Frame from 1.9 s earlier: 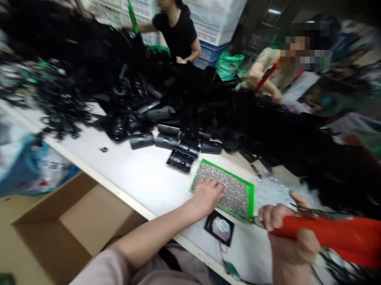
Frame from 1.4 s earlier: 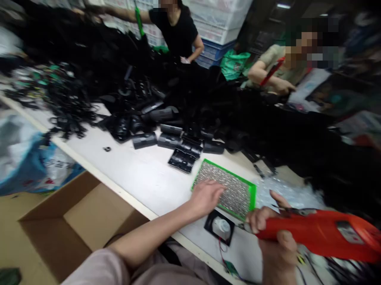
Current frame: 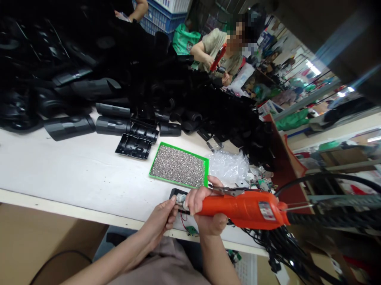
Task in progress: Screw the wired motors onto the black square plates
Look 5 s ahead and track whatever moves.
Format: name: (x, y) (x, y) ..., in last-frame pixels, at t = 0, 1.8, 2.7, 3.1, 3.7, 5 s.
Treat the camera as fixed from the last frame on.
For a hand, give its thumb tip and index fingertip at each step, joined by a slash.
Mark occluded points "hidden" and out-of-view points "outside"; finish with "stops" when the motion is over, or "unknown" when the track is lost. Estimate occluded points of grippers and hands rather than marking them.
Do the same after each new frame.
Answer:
orange electric screwdriver: (238, 208) hidden (242, 186) (246, 206) (240, 204) (227, 203)
left hand: (179, 195)/(176, 209) (178, 207)/(178, 190) (185, 169)/(180, 170) (174, 186)/(171, 196) (176, 189)/(171, 207) (181, 200)/(187, 194)

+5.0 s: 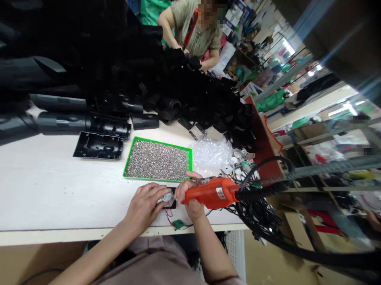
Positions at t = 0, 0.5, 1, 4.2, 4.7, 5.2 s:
orange electric screwdriver: (211, 193) (217, 174) (223, 156) stops
clear plastic lens: hidden hidden hidden (202, 158) (205, 159) (212, 163)
left hand: (164, 199)/(170, 191) (164, 199)/(170, 191) (162, 208)/(159, 184) unknown

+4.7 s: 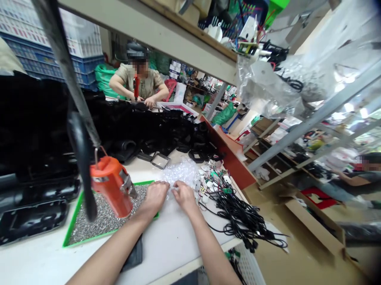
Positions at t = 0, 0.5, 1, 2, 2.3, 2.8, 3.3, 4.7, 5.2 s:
black square plate: (134, 255) (134, 255) (134, 255) (134, 255) (131, 255) hidden hidden (129, 245) (129, 245)
clear plastic lens: (173, 188) (181, 189) (178, 191) outside (130, 254) (128, 251) stops
left hand: (165, 189)/(166, 190) (162, 190)/(165, 191) (165, 190)/(176, 180) (125, 274)/(134, 266) (119, 271)/(126, 243) unknown
right hand: (174, 191)/(172, 188) (182, 189)/(178, 185) (178, 188)/(177, 189) outside (133, 264)/(124, 262) (203, 222)/(198, 215) (242, 187)/(239, 189) unknown

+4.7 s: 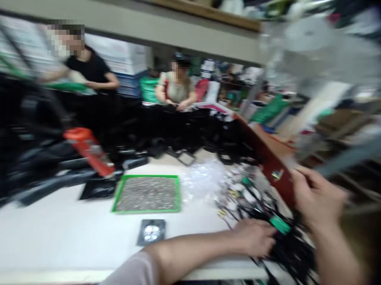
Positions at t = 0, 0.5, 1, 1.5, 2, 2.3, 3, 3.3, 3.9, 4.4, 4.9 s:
white wired motor disc with yellow circuit board: hidden hidden hidden hidden hidden (235, 212) (243, 204) (248, 198) (249, 209) (246, 205) (250, 206)

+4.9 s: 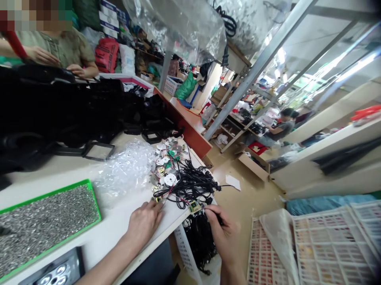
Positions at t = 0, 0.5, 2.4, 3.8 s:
white wired motor disc with yellow circuit board: (171, 180) (172, 198) hidden (152, 197)
left hand: (158, 212)/(161, 207) (173, 203)/(172, 199) (151, 177)/(145, 184) (162, 207)/(166, 201)
right hand: (208, 210)/(204, 214) (195, 220)/(190, 224) (136, 242)/(139, 220) (169, 190)/(171, 186)

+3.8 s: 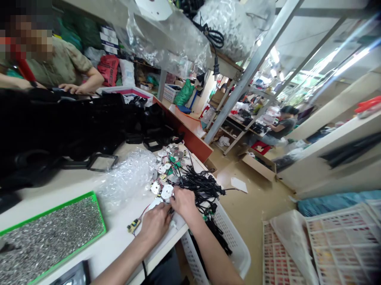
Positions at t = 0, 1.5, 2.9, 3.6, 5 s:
black square plate: (70, 276) (70, 276) (70, 276) (70, 276) outside
white wired motor disc with yellow circuit board: (156, 206) (143, 175) (125, 249) outside outside
white wired motor disc with green circuit board: (167, 192) (189, 202) (187, 208) stops
left hand: (166, 216)/(170, 209) (148, 171)/(148, 173) (113, 269)/(124, 248) outside outside
right hand: (172, 198)/(174, 192) (186, 209)/(188, 198) (121, 252)/(126, 253) outside outside

